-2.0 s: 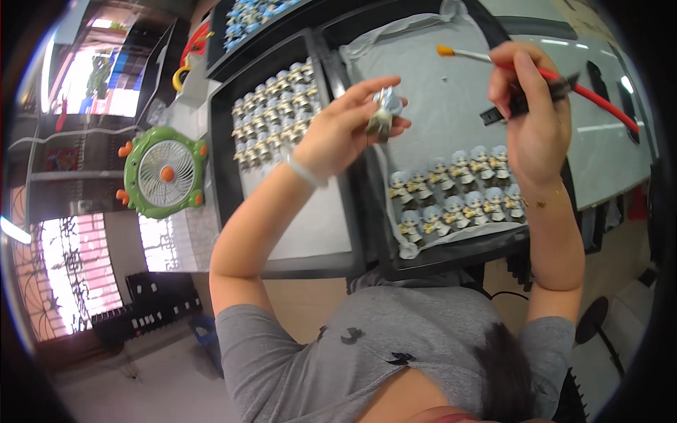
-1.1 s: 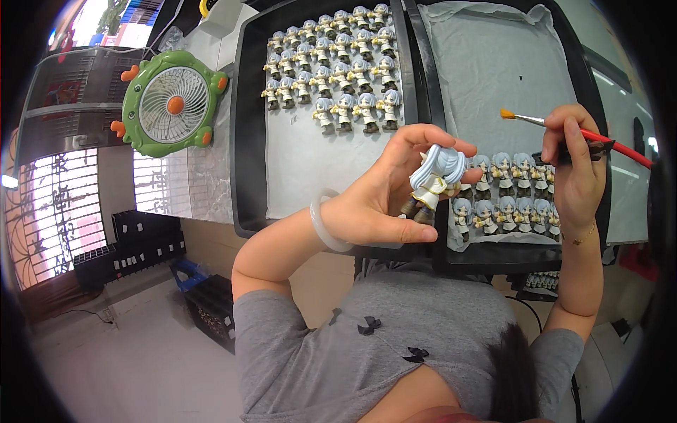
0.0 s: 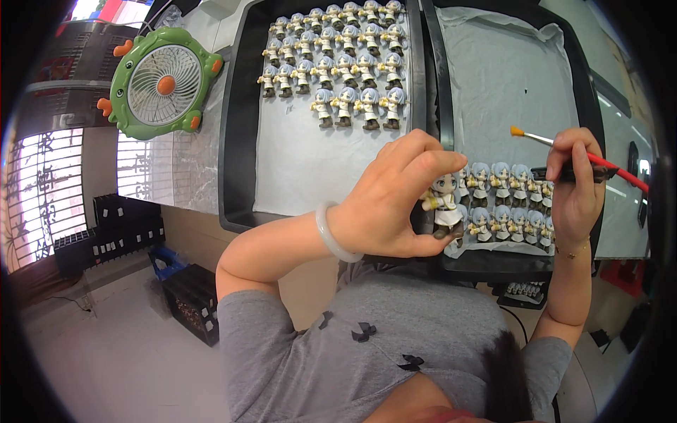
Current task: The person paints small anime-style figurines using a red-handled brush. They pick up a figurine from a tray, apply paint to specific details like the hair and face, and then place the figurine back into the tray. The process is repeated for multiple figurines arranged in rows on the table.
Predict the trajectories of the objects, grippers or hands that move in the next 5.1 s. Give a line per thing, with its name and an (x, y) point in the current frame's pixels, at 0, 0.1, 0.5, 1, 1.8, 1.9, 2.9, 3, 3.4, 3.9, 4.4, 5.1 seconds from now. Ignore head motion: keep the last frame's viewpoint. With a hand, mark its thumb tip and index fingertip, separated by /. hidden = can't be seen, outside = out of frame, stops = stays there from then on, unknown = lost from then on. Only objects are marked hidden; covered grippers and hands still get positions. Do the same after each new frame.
red-handled paintbrush: (580, 154) (577, 167) (557, 215) (598, 173) (607, 172) (633, 178) (641, 167) (632, 168) (589, 145) (578, 144) stops
black craft knife: (573, 173) (571, 181) (572, 239) (585, 186) (589, 188) (612, 186) (620, 167) (610, 173) (565, 166) stops
blue-haired anime figurine: (444, 203) (446, 202) (446, 200) (278, 105) (301, 111) stops
blue-haired anime figurine: hidden hidden (567, 155) hidden hidden hidden (525, 94) (492, 94) (419, 121) (428, 163) (436, 180) (444, 191)
left hand: (442, 225)/(462, 160) (441, 225)/(460, 161) (442, 224)/(456, 163) (284, 125)/(279, 87) (308, 133)/(299, 92) (305, 129)/(295, 87) (527, 85)/(528, 82) (489, 82)/(494, 74) (419, 170)/(425, 81) (431, 228)/(440, 117) (427, 212)/(450, 144) (435, 226)/(460, 151)
right hand: (581, 145)/(556, 144) (580, 165)/(553, 162) (533, 235)/(508, 223) (599, 158)/(573, 171) (601, 158)/(574, 168) (634, 163)/(609, 163) (635, 142)/(621, 132) (622, 143)/(606, 138) (573, 129)/(556, 135) (574, 132)/(553, 132) (578, 131)/(556, 130) (571, 131)/(550, 132)

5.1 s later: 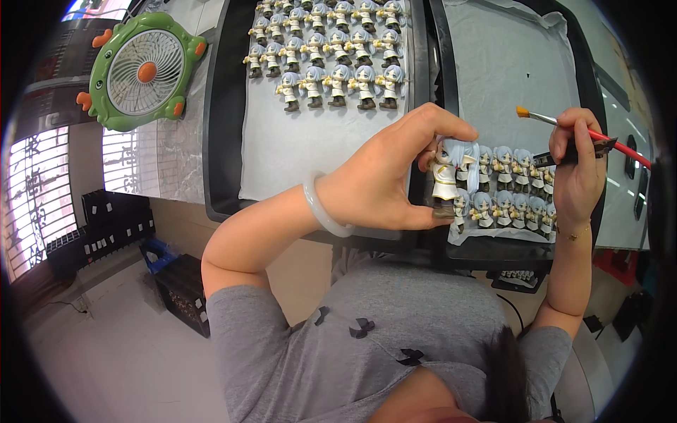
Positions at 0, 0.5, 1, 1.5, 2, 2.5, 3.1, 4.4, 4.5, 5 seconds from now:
red-handled paintbrush: (586, 132) (581, 130) (581, 131) (580, 132) (565, 181) (543, 221) (594, 175) (579, 197) (577, 203) (556, 84)
black craft knife: (573, 154) (569, 152) (569, 154) (569, 155) (578, 200) (553, 245) (594, 194) (585, 227) (586, 241) (563, 110)
blue-haired anime figurine: (451, 177) (440, 152) (442, 170) (447, 177) (447, 178) (447, 177) (449, 144) (445, 165) (450, 169) (464, 195)
left hand: (440, 214)/(469, 134) (435, 163)/(468, 139) (438, 206)/(467, 125) (434, 201)/(458, 134) (436, 204)/(450, 137) (435, 208)/(446, 137) (426, 138)/(467, 125) (418, 131)/(475, 160) (423, 139)/(477, 158) (448, 225)/(477, 162)

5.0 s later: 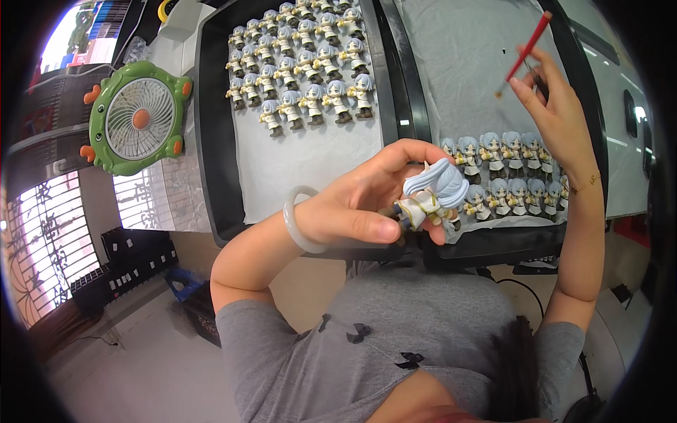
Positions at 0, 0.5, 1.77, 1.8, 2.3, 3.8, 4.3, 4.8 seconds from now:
red-handled paintbrush: (525, 54) (451, 26) stops
black craft knife: (540, 80) (494, 169) (501, 200) (501, 200) (492, 209) (502, 198) (502, 197) (489, 198)
blue-haired anime figurine: (428, 199) (413, 219) (411, 225) (411, 225) (412, 222) (417, 214) (417, 212) (420, 222)
left hand: (400, 236)/(448, 159) (358, 191)/(450, 207) (391, 146)/(439, 231) (390, 146)/(439, 230) (379, 188)/(442, 214) (372, 181)/(436, 200) (379, 195)/(435, 195) (383, 293)/(439, 181)
right hand: (526, 75)/(521, 66) (483, 188)/(471, 153) (455, 235)/(481, 196) (455, 235)/(481, 196) (450, 247)/(480, 201) (448, 238)/(484, 196) (451, 234)/(485, 196) (448, 231)/(480, 195)

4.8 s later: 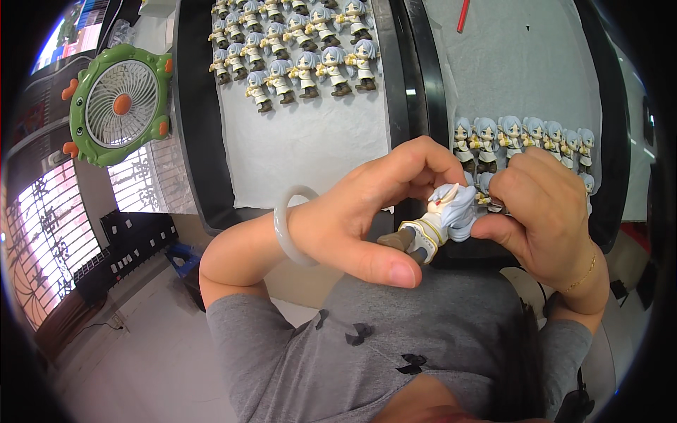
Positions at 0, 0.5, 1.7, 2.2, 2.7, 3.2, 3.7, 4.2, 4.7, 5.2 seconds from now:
red-handled paintbrush: (465, 8) (465, 8) (465, 8) (465, 8) (465, 8) (465, 8) (475, 4) hidden (650, 246) (621, 216)
black craft knife: (518, 205) (508, 207) (584, 131) (639, 155) (618, 110) (559, 101) outside (621, 89) (645, 253) (606, 242)
blue-haired anime figurine: (434, 224) (439, 222) (247, 90) (240, 96) stops
blue-haired anime figurine: (533, 134) (533, 134) (533, 134) (533, 134) (550, 150) (487, 229) (375, 261) (404, 258) (457, 252) (468, 237)
left hand: (387, 324)/(461, 177) (403, 315)/(462, 177) (250, 112)/(236, 73) (255, 96)/(247, 52) (531, 134)/(533, 113) (424, 215)/(441, 75) (422, 230)/(428, 77) (427, 256)/(446, 103) (437, 244)/(451, 159) (443, 228)/(458, 172)
right hand: (467, 241)/(507, 198) (475, 234)/(511, 197) (561, 111)/(569, 136) unknown

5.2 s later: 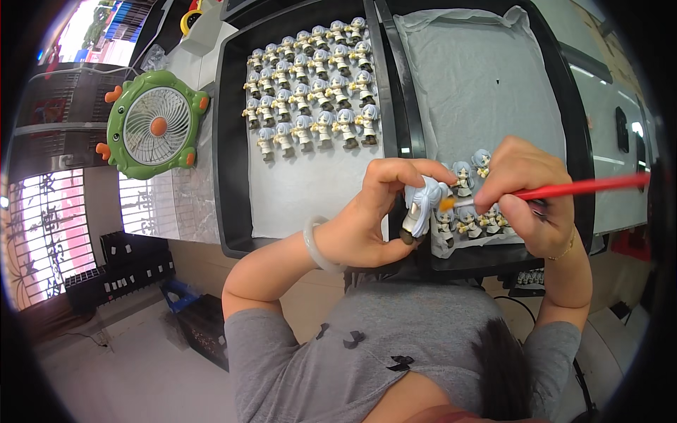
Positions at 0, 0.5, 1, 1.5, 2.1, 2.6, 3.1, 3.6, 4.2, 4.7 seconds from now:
red-handled paintbrush: (548, 191) (460, 64) stops
black craft knife: (542, 214) (506, 212) (474, 210) (470, 215) (468, 214) (496, 175) (468, 196) (459, 209) (484, 189) (490, 191)
blue-haired anime figurine: (422, 208) (400, 201) (400, 208) (399, 209) (398, 207) (407, 201) (423, 209) (424, 214) (311, 133) hidden
left hand: (422, 237)/(421, 185) (351, 215)/(432, 181) (357, 193)/(438, 195) (353, 194)/(439, 194) (354, 185)/(435, 204) (411, 256)/(416, 162) (433, 248)/(421, 170) (440, 262)/(417, 172) (342, 179)/(313, 94) (246, 153)/(249, 130)
right hand: (512, 196)/(502, 192) (499, 141)/(501, 127) (436, 235)/(466, 213) (437, 237)/(466, 219) (437, 242)/(460, 208) (458, 184)/(476, 172) (439, 190)/(432, 189) (430, 193)/(423, 198) (463, 151)/(454, 156) (471, 150)/(463, 158)

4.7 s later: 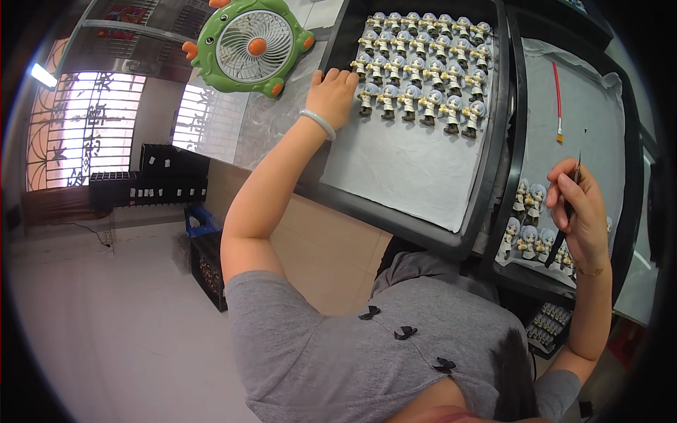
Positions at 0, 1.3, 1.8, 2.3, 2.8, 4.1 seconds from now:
red-handled paintbrush: (559, 100) (559, 100) (559, 100) (556, 102) (570, 98) (616, 176)
black craft knife: (565, 215) (574, 211) (632, 198) (583, 133) (586, 146) (613, 193)
blue-haired anime figurine: (556, 196) (556, 196) (556, 196) (567, 186) (509, 184) (504, 207)
left hand: (342, 101)/(354, 80) (344, 110)/(360, 81) (495, 155)/(514, 137) (573, 177)/(576, 162) (491, 224)/(536, 144) (490, 226)/(527, 172)
right hand: (562, 173)/(552, 178) (569, 177)/(557, 180) (644, 147)/(638, 142) (571, 121)/(573, 123) (573, 113)/(573, 123) (606, 176)/(597, 160)

